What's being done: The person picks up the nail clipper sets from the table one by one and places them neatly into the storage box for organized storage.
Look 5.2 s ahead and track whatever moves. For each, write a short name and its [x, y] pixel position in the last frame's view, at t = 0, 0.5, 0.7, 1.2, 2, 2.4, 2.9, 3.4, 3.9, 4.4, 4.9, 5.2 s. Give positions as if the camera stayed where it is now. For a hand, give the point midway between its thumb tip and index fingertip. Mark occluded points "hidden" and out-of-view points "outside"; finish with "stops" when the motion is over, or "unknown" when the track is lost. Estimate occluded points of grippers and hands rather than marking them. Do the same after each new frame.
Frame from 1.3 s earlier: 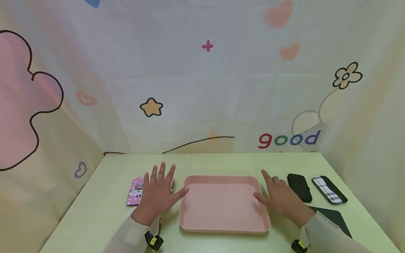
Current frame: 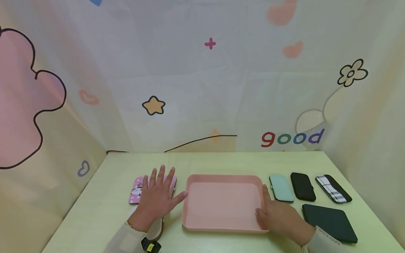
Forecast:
white square case with brown label: [156, 227] [156, 227] [156, 227] [156, 227] [156, 227] [147, 222] [147, 221] [146, 221] [146, 221] [148, 221] [151, 219] [154, 216]

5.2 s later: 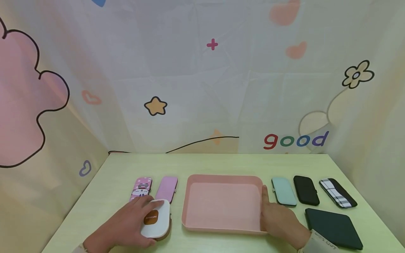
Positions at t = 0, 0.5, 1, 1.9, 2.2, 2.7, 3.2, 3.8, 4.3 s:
white square case with brown label: [153, 219] [161, 212] [168, 209] [184, 201] [190, 198] [196, 195] [201, 193] stops
left hand: [165, 214] [172, 209] [178, 206] [193, 198] [198, 195] [204, 191] [208, 190] [212, 190] [211, 192]

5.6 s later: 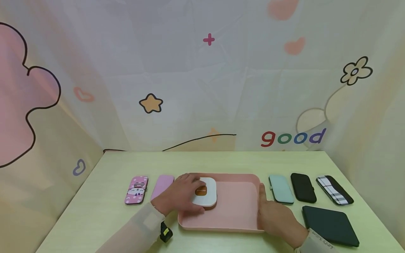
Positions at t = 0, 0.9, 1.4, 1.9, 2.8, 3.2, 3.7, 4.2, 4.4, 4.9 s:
plain pink nail clipper case: [161, 186] [161, 186] [161, 186] [161, 186] [161, 186] [166, 187] [166, 187] [168, 187] [171, 184] [180, 183]
left hand: [206, 192] [206, 192] [200, 189] [186, 179] [172, 186] [174, 186] [174, 186] [175, 186] [177, 184] [184, 182]

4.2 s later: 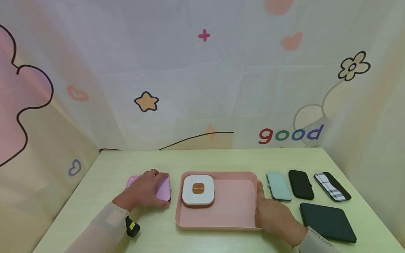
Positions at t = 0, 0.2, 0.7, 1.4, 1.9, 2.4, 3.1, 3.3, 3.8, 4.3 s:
plain pink nail clipper case: [161, 188] [163, 185] [171, 183] [191, 182] [211, 183] [225, 184] [237, 187] [241, 188] [247, 191] [250, 192]
left hand: [172, 185] [174, 183] [181, 181] [200, 179] [218, 180] [229, 181] [240, 183] [243, 184] [250, 188] [254, 190]

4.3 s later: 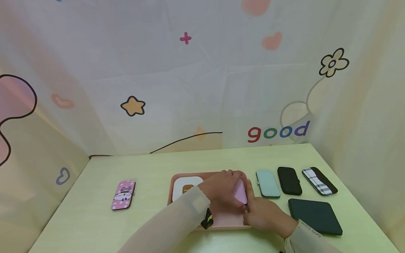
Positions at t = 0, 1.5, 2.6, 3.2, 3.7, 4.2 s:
left hand: [244, 189] [239, 192] [238, 190] [231, 185] [217, 181] [208, 179]

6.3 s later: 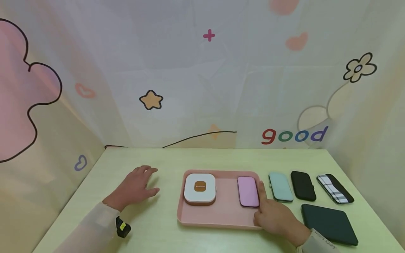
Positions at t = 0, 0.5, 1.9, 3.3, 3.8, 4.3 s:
pink cartoon-print nail clipper case: [139, 185] [139, 184] [137, 187] [152, 190] [161, 191] [171, 190]
left hand: [162, 176] [153, 179] [149, 183] [163, 188] [172, 188] [182, 187]

